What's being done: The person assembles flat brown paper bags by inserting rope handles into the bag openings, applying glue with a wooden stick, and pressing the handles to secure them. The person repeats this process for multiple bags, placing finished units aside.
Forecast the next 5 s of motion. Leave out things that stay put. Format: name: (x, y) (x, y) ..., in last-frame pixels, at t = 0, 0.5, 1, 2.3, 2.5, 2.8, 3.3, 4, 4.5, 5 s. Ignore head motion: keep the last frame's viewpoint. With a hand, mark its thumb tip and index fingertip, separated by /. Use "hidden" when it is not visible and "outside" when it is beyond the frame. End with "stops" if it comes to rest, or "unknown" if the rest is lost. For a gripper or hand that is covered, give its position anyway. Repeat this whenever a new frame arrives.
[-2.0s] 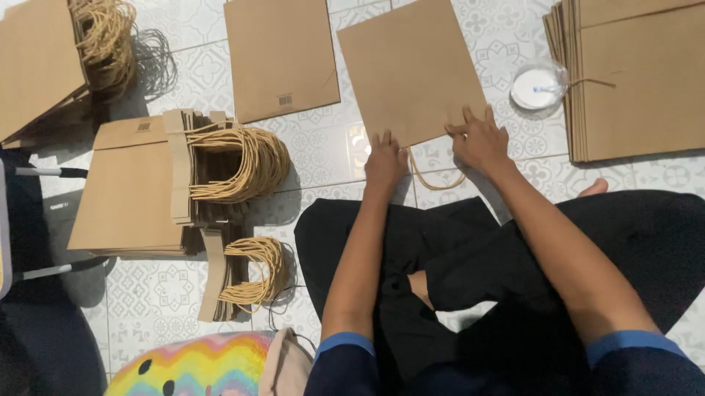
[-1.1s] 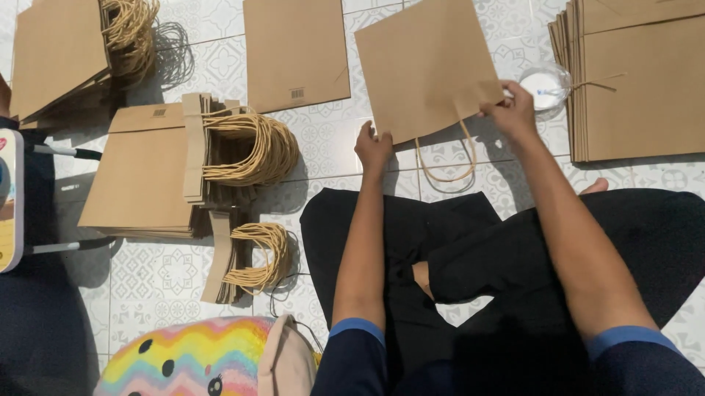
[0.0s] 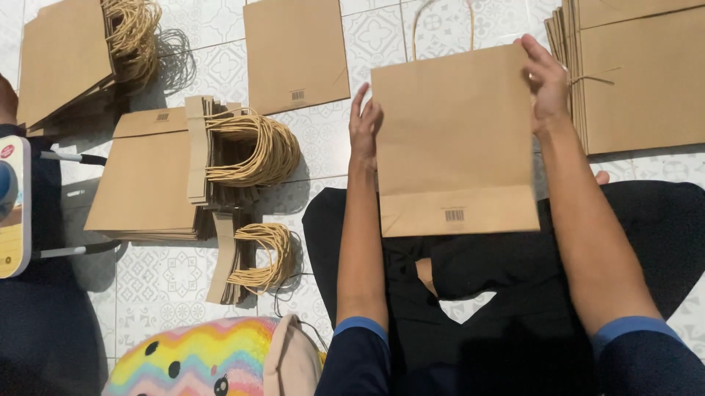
brown paper bag with rope handles: (455, 143) (424, 115) (454, 61) (275, 20) (281, 42) (273, 34) (274, 29) (293, 27) stops
left hand: (378, 108)/(367, 86) (349, 95)/(334, 85) (388, 130)/(373, 86) (279, 83)/(270, 91) (297, 99)/(277, 115) (294, 93)/(273, 110) (295, 93)/(271, 108) (386, 108)/(372, 101) (541, 93)/(539, 98) (587, 19)/outside
right hand: (524, 62)/(525, 38) (488, 122)/(492, 74) (505, 87)/(528, 31) (317, 50)/(326, 8) (313, 71)/(323, 36) (298, 93)/(305, 60) (304, 89)/(306, 66) (390, 131)/(390, 131) (600, 92)/(597, 85) (662, 104)/(656, 114)

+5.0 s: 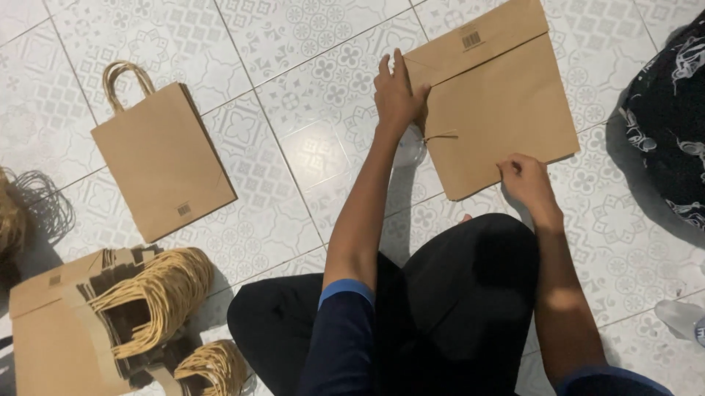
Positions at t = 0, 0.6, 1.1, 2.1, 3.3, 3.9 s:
flat brown paper bag without handles: (492, 99) (501, 84) (516, 63) (303, 167) (321, 124) (310, 147)
left hand: (427, 88)/(397, 50) (448, 58)/(443, 37) (403, 81)/(389, 74) (316, 246)/(293, 230) (329, 205)/(327, 198) (322, 231)/(302, 213)
right hand: (503, 164)/(504, 169) (498, 166)/(501, 159) (480, 159)/(468, 154) (364, 179)/(361, 162) (363, 203)/(371, 183) (362, 207)/(364, 195)

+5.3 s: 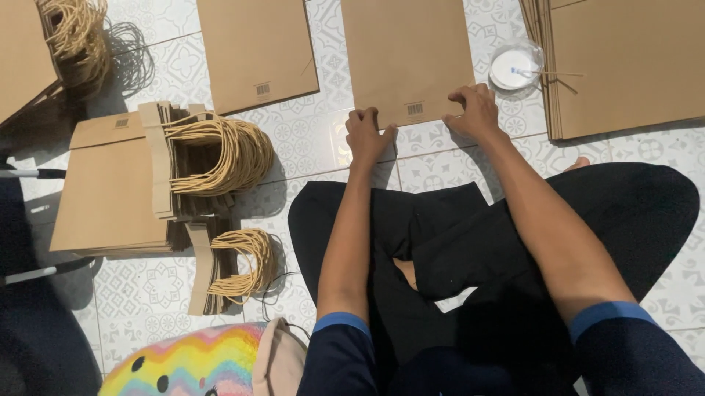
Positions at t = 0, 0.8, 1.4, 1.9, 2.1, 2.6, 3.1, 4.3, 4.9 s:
flat brown paper bag without handles: (408, 53) (410, 65) (420, 53) (435, 80) (442, 66) (420, 36) (409, 39) stops
left hand: (394, 127)/(376, 112) (358, 111)/(339, 111) (370, 115)/(367, 106) (345, 121)/(341, 90) (347, 105)/(328, 75) (389, 105)/(371, 80) (399, 132)/(392, 115) (171, 211)/(135, 205) (162, 216)/(130, 207)
right hand: (448, 119)/(453, 98) (457, 92)/(465, 77) (466, 55)/(481, 25) (520, 53)/(513, 39) (503, 53)/(512, 34) (433, 78)/(451, 73) (426, 116)/(425, 98) (182, 121)/(175, 108) (183, 129)/(172, 121)

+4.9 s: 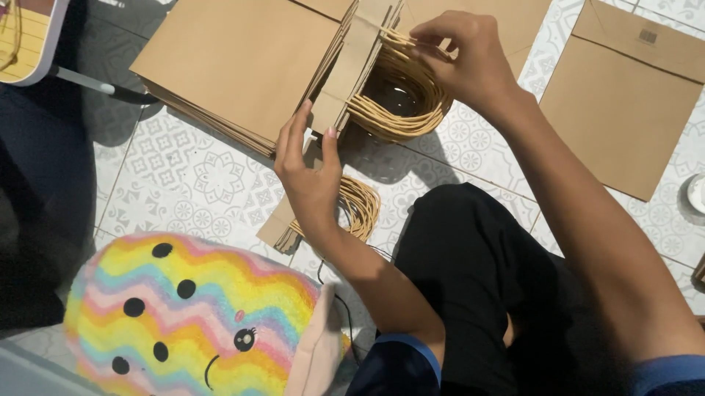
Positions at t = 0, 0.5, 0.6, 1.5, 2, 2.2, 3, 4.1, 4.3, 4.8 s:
rope handle with cardboard strip: (351, 64) (360, 64) (376, 57) (536, 89) (655, 73) outside (662, 141) (663, 157) stops
rope handle with cardboard strip: hidden hidden (366, 59) (504, 92) (493, 116) (509, 121) stops
left hand: (331, 135)/(308, 104) (336, 134)/(310, 101) (351, 129)/(327, 94) (498, 125)/(531, 85) (647, 117)/(548, 60) (661, 137)/(644, 110) (637, 146)/(634, 153) (634, 158)/(634, 160) stops
right hand: (414, 52)/(415, 37) (432, 46)/(429, 32) (459, 43)/(460, 24) (548, 118)/(556, 110) (697, 122)/(702, 117) outside outside outside outside outside

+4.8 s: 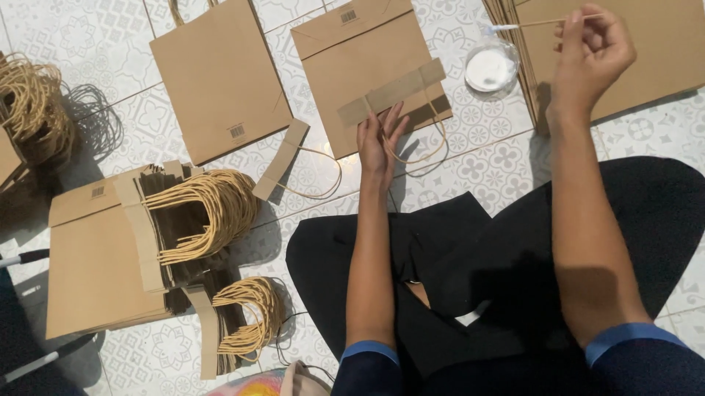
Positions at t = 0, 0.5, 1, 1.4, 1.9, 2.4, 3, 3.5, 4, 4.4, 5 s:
wooden glue stick: (542, 22) (433, 74) (450, 67) (424, 81) (442, 70) (418, 85) (447, 66) (402, 94) stops
right hand: (573, 17)/(580, 12) (457, 64)/(462, 56) (472, 60)/(476, 51) (446, 74)/(450, 65) (469, 59)/(473, 49) (439, 78)/(441, 71) (469, 60)/(474, 52) (426, 85)/(428, 76) (425, 83)/(429, 76) (435, 81)/(436, 71) (434, 85)/(435, 76)

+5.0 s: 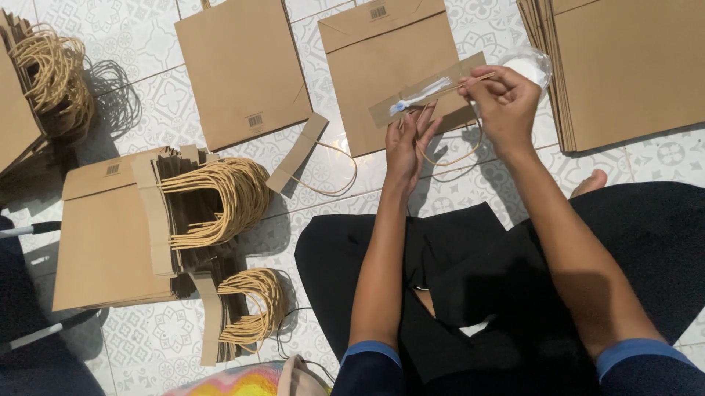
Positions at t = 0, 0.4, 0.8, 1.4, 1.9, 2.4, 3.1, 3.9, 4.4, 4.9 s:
wooden glue stick: (443, 90) (437, 95) (558, 45) (549, 71) (574, 41) (454, 82) (447, 83) (468, 75) (471, 75) (486, 69)
right hand: (470, 83)/(472, 74) (462, 89)/(463, 80) (588, 40)/(594, 34) (567, 66)/(565, 61) (607, 34)/(612, 22) (479, 72)/(484, 63) (466, 75)/(472, 66) (489, 66)/(493, 57) (489, 65)/(496, 55) (497, 64)/(503, 54)

